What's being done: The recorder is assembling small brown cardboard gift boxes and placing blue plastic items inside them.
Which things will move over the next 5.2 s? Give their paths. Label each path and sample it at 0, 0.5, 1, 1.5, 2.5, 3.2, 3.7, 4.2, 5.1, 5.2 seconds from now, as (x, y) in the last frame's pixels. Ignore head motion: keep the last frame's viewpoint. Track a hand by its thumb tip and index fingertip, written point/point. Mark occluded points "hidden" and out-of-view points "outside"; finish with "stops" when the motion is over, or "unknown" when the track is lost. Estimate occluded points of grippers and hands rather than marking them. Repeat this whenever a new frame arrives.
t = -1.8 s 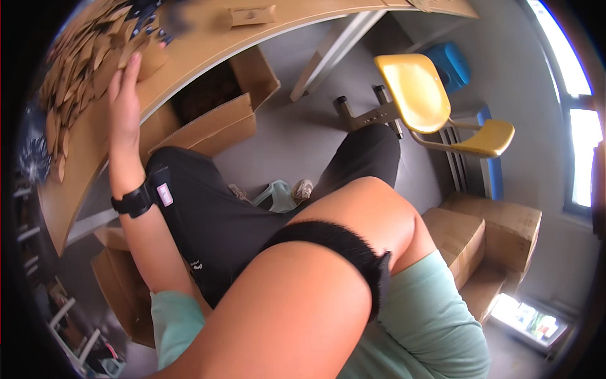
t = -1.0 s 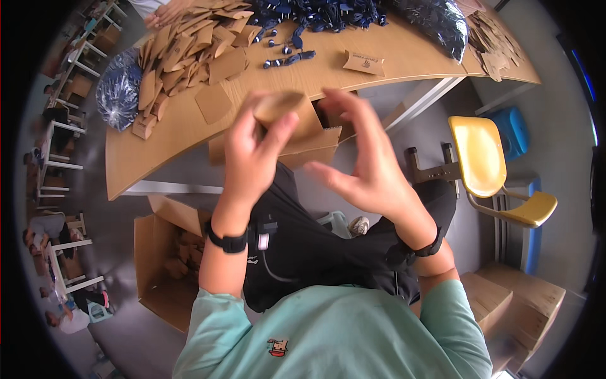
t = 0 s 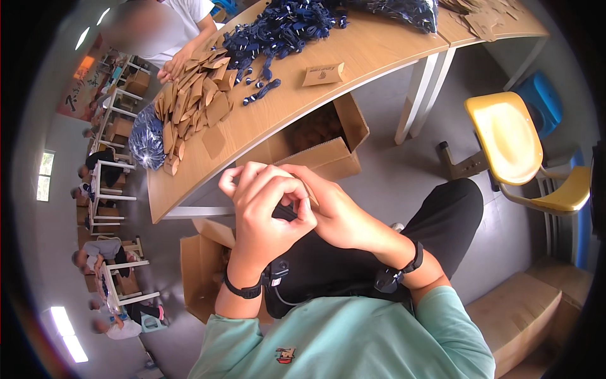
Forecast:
brown cardboard pillow box: (311, 197) (314, 196) (303, 211) (295, 230) (290, 225) (298, 213) (293, 225) (307, 220) (304, 203) (303, 202)
left hand: (304, 198)/(298, 199) (307, 200)/(301, 202) (293, 213)/(288, 217) (278, 236)/(272, 240) (267, 230)/(261, 230) (291, 220)/(287, 212) (283, 232)/(278, 223) (314, 249)/(298, 208) (315, 228)/(294, 179) (314, 227)/(293, 179)
right hand: (296, 207)/(281, 171) (306, 211)/(285, 175) (304, 229)/(274, 205) (301, 249)/(273, 238) (297, 253)/(281, 251) (299, 238)/(278, 227) (294, 248)/(274, 236) (304, 237)/(283, 218) (300, 199)/(281, 178) (298, 197)/(280, 174)

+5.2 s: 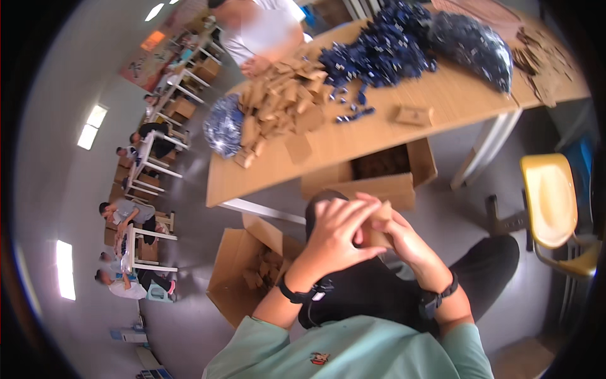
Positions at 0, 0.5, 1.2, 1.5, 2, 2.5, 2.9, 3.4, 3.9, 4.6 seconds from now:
brown cardboard pillow box: (378, 226) (361, 224) (355, 227) (357, 230) (369, 235) (367, 240) (376, 252) (377, 252) (379, 252) (367, 238)
left hand: (381, 250)/(376, 204) (335, 231)/(365, 203) (351, 218)/(373, 215) (354, 221)/(377, 220) (358, 222)/(392, 216) (378, 241)/(381, 221) (378, 248)/(393, 228) (383, 248)/(391, 228) (382, 250)/(392, 230) (378, 239)/(388, 224)
right hand: (376, 221)/(360, 196) (382, 220)/(383, 218) (374, 228)/(375, 228) (376, 230)/(379, 232) (380, 226)/(382, 198) (390, 233)/(392, 226) (399, 240)/(403, 236) (399, 241)/(403, 235) (402, 240)/(407, 236) (391, 241)/(398, 240)

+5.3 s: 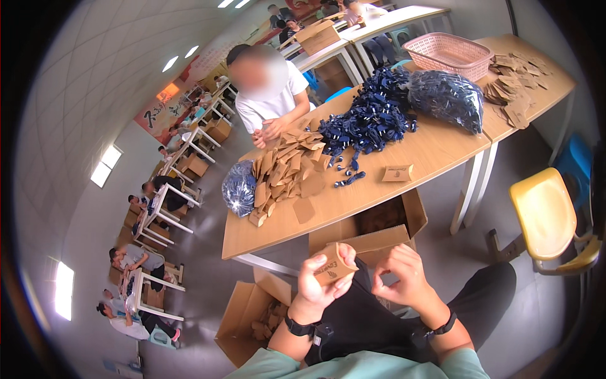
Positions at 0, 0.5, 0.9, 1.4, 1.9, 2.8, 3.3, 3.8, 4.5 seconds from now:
brown cardboard pillow box: (334, 265) (342, 270) (343, 274) (352, 266) (359, 268) (363, 281) (359, 283) (352, 285) (335, 285)
left hand: (317, 253)/(343, 257) (331, 262)/(355, 264) (336, 267)/(358, 268) (347, 257)/(359, 239) (358, 283)/(363, 258) (375, 290)/(381, 281) (372, 286)/(370, 275) (363, 292)/(359, 284) (346, 293)/(352, 281)
right hand: (379, 276)/(382, 274) (377, 271)/(381, 270) (375, 272)/(378, 271) (363, 283)/(367, 265) (354, 280)/(355, 261) (373, 266)/(374, 265) (370, 283)/(374, 280) (363, 287)/(369, 284) (356, 290)/(355, 281)

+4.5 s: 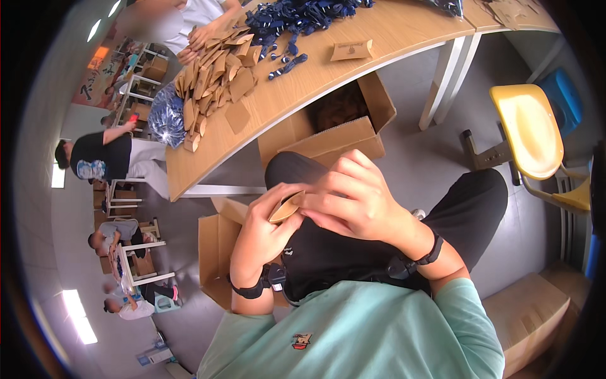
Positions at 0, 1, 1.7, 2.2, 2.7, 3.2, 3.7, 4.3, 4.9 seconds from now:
brown cardboard pillow box: (287, 208) (297, 173) (292, 180) (309, 198) (303, 190) (250, 189) (204, 183) (324, 44) (352, 28)
left hand: (306, 215)/(309, 197) (303, 172)/(295, 154) (297, 181)/(298, 150) (317, 194)/(314, 171) (318, 187)/(320, 169) (256, 181)/(277, 166) (194, 184)/(212, 167) (243, 132)/(229, 110) (251, 123)/(239, 114)
right hand: (315, 211)/(310, 200) (314, 183)/(303, 164) (317, 189)/(308, 159) (332, 175)/(329, 172) (331, 176)/(334, 173) (294, 177)/(289, 175) (289, 174)/(278, 167) (333, 54)/(333, 43) (358, 53)/(346, 31)

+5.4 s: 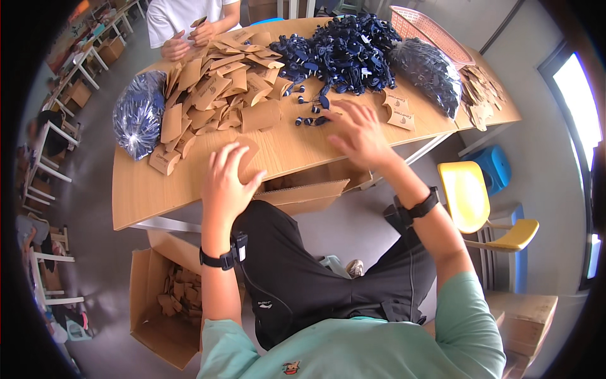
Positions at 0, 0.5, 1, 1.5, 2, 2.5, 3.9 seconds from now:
flat brown cardboard box blank: (246, 155) (274, 213) (326, 219) (459, 112) hidden hidden hidden
brown cardboard pillow box: hidden hidden hidden hidden hidden (237, 120) (318, 268)
blue bundled earphones: (313, 120) (313, 120) (313, 120) (313, 120) (313, 120) (317, 122) (350, 250)
left hand: (252, 171)/(243, 150) (269, 207)/(273, 197) (307, 231)/(308, 225) (247, 167)/(244, 155) (250, 163)/(242, 145) (269, 135)/(265, 113) (338, 258)/(329, 248)
right hand: (334, 137)/(330, 111) (301, 217)/(293, 194) (359, 214)/(351, 199) (469, 129)/(466, 129) (462, 114)/(459, 112) (326, 130)/(321, 113) (355, 253)/(349, 243)

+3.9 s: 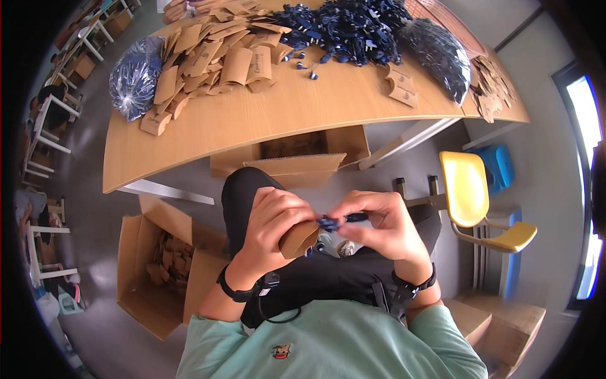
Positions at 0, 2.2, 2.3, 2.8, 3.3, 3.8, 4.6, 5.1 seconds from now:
brown cardboard pillow box: (299, 239) (323, 241) (316, 236) (336, 245) (334, 244) (328, 241) (333, 247) (322, 243)
blue bundled earphones: (335, 222) (366, 229) (380, 225) (380, 226) (382, 218) (377, 223) (375, 226) (368, 238)
left hand: (323, 231)/(312, 218) (343, 236)/(347, 226) (334, 229)/(341, 213) (355, 246)/(364, 219) (352, 245)/(358, 228) (347, 241)/(353, 224) (338, 239)/(349, 227) (341, 242)/(348, 236)
right hand: (340, 226)/(335, 214) (355, 234)/(341, 214) (382, 226)/(358, 216) (417, 199)/(382, 210) (416, 195)/(381, 199) (405, 215)/(374, 215) (394, 219)/(366, 219) (367, 249)/(352, 239)

